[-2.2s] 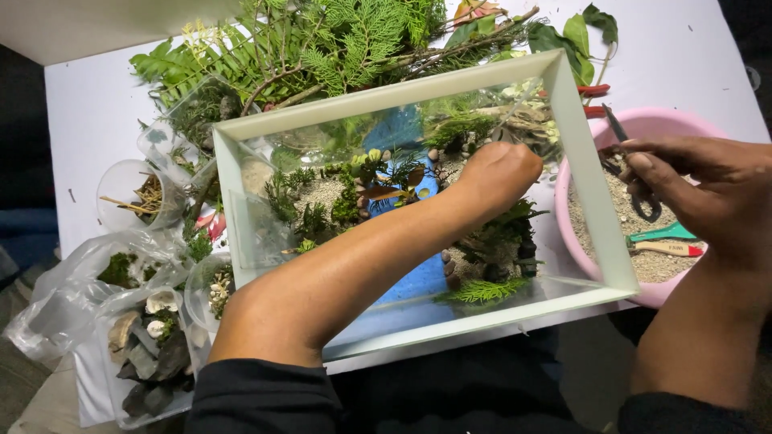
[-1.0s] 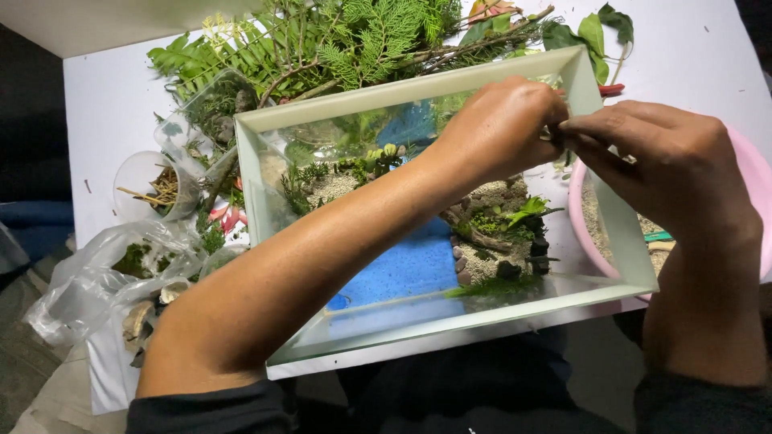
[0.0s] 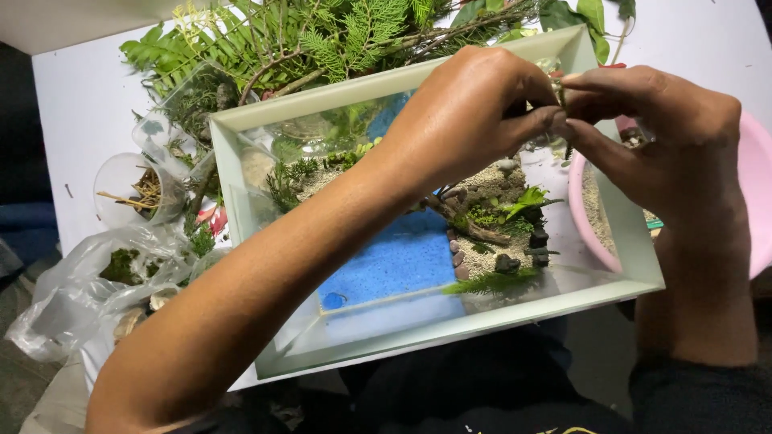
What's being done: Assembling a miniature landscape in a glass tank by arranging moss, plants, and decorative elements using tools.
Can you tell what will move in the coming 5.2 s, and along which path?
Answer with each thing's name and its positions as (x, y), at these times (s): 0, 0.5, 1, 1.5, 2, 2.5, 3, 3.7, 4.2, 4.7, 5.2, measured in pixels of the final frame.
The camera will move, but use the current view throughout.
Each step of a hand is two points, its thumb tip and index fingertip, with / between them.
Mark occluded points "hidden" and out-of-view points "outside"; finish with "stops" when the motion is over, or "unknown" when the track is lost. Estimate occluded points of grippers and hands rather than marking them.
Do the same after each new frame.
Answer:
black-handled scissors: hidden hidden (651, 153) (655, 158) (661, 149) (727, 143) (684, 141) (580, 82) (561, 76) (599, 54) (722, 96)
thin green plant sprig: (562, 108) (599, 71) (538, 52) (511, 7) (510, 2) outside outside outside outside outside outside
left hand: (555, 115)/(552, 122) (580, 110)/(573, 68) (527, 86)/(540, 47) (502, 44)/(505, 23) (499, 40)/(502, 16) (501, 43)/(507, 23) (491, 30)/(495, 4) (492, 35)/(492, 11) (492, 33)/(492, 13) (480, 11)/outside (495, 33)/(496, 26)
right hand: (553, 127)/(577, 81) (571, 85)/(640, 19) (678, 78)/(692, 38) (665, 188)/(681, 164) (680, 183)/(695, 156) (708, 186)/(737, 145) (675, 199)/(711, 125) (600, 153)/(624, 98) (582, 145)/(606, 88) (607, 135)/(656, 45) (701, 143)/(704, 140)

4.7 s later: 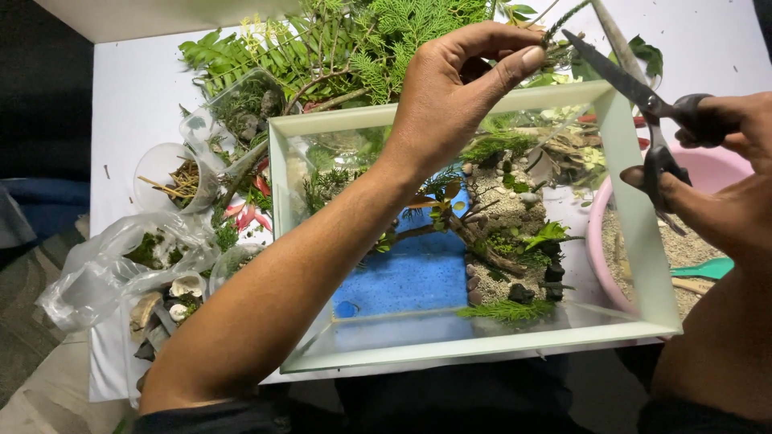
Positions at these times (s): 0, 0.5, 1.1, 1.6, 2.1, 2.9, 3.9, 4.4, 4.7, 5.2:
black-handled scissors: (651, 107) (745, 156) (681, 212) (681, 225) (681, 225) (681, 225) (681, 225) (681, 225) (681, 225) hidden
thin green plant sprig: (557, 27) (567, 48) (568, 75) (574, 101) (584, 120) (575, 135) (561, 147) (568, 159) hidden hidden
left hand: (540, 57)/(546, 38) (552, 77)/(552, 71) (555, 101)/(557, 89) (563, 124)/(570, 104) (567, 160)/(577, 132) (563, 160)/(568, 141) (547, 152)/(538, 160) (557, 180)/(562, 178) (536, 189)/(550, 187) (547, 160)/(546, 180)
right hand: (636, 180)/(691, 104) (720, 198)/(720, 195) (683, 253)/(709, 222) (711, 161)/(715, 142) (589, 117)/(597, 82) (584, 135)/(589, 111) (595, 135)/(607, 142) (594, 148)/(607, 150) (584, 145)/(578, 120) (562, 134)/(568, 110)

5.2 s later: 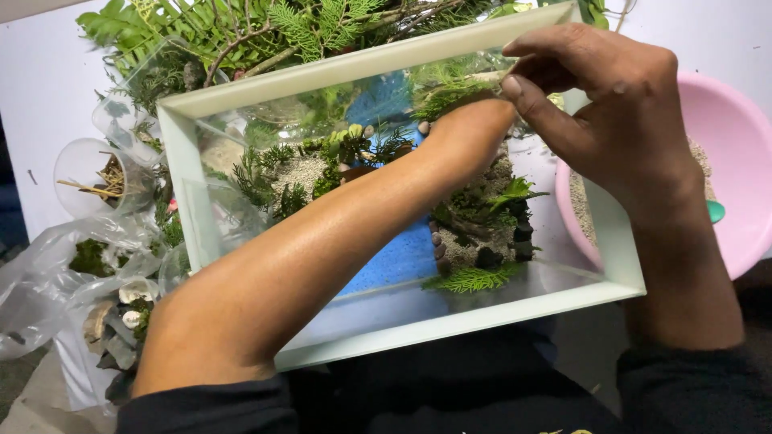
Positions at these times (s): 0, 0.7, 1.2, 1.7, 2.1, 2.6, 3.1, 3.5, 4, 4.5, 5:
left hand: (506, 109)/(510, 132) (515, 117)/(513, 135) (501, 149)/(514, 141) (491, 156)/(513, 131) (454, 156)/(500, 123) (483, 160)/(500, 144) (484, 154)/(496, 152) (490, 146)/(506, 133) (485, 155)/(497, 141) (486, 139)/(495, 150) (492, 139)/(499, 130)
right hand: (506, 79)/(509, 48) (499, 96)/(499, 66) (496, 100)/(497, 74) (496, 102)/(497, 77) (494, 107)/(496, 84) (493, 107)/(496, 89) (494, 110)/(495, 90) (491, 112)/(497, 87) (492, 110)/(495, 91) (492, 110)/(494, 92) (522, 130)/(498, 102)

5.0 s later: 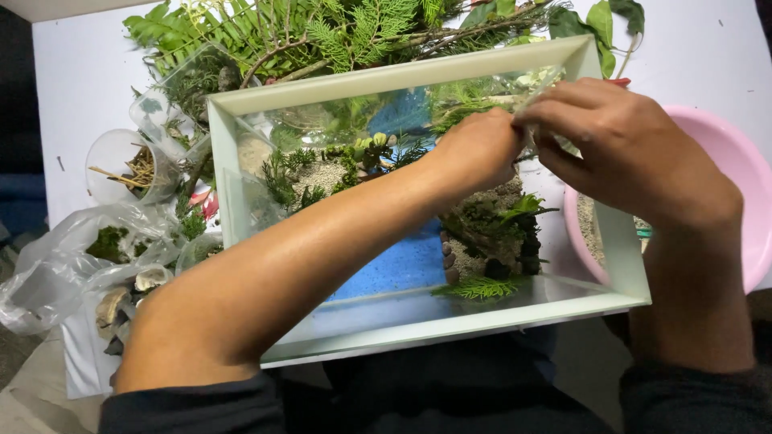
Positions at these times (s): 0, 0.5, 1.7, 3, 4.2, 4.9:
left hand: (504, 155)/(510, 147) (502, 149)/(509, 147) (516, 148)/(521, 157) (508, 162)/(518, 168) (506, 173)/(517, 175) (501, 172)/(520, 170)
right hand: (536, 144)/(516, 117) (544, 151)/(532, 150) (540, 121)/(524, 105) stops

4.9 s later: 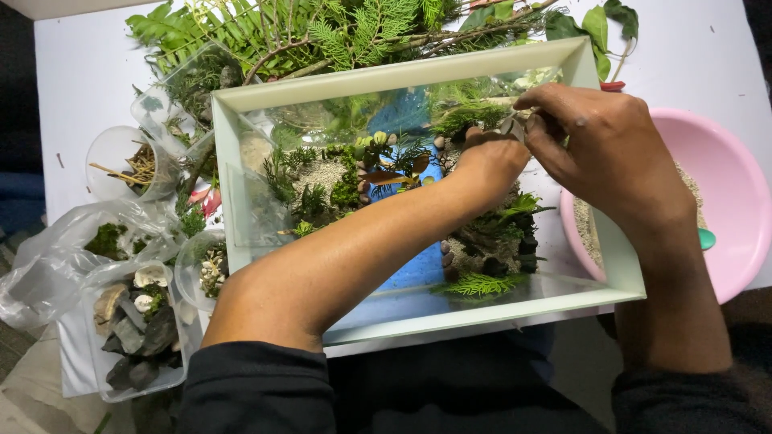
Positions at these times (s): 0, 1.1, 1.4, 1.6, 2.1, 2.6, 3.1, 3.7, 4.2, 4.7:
left hand: (498, 171)/(517, 170) (501, 173)/(513, 165) (501, 172)/(513, 170) (500, 175)/(512, 171) (507, 159)/(521, 161) (535, 149)/(527, 158) (548, 75)/(554, 68) (321, 78)/(290, 74) (149, 163)/(147, 148) (103, 162)/(98, 137)
right hand: (534, 119)/(521, 102) (536, 117)/(521, 105) (537, 121)/(522, 105) (536, 119)/(523, 105) (535, 120)/(521, 107) (557, 89)/(552, 76) (570, 72)/(582, 56) outside (549, 54)/(539, 40) unknown

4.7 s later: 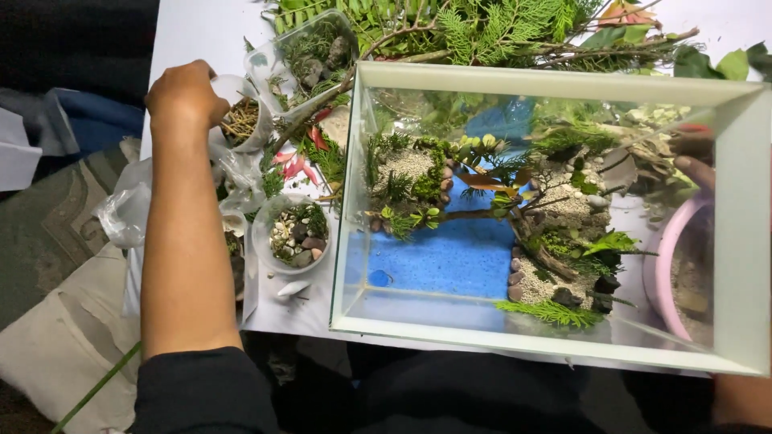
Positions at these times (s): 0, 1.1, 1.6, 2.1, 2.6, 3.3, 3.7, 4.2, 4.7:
clear plastic cup of twigs: (236, 113) (304, 12) (636, 92) (619, 139) (602, 145) (599, 149) (598, 152) stops
left hand: (208, 107)/(208, 82) outside (602, 35)/(595, 51) (615, 75)/(593, 96) (594, 76)/(582, 95) (594, 82)/(582, 93) (592, 83)/(581, 100) (590, 88)/(579, 100) (598, 90)/(582, 95)

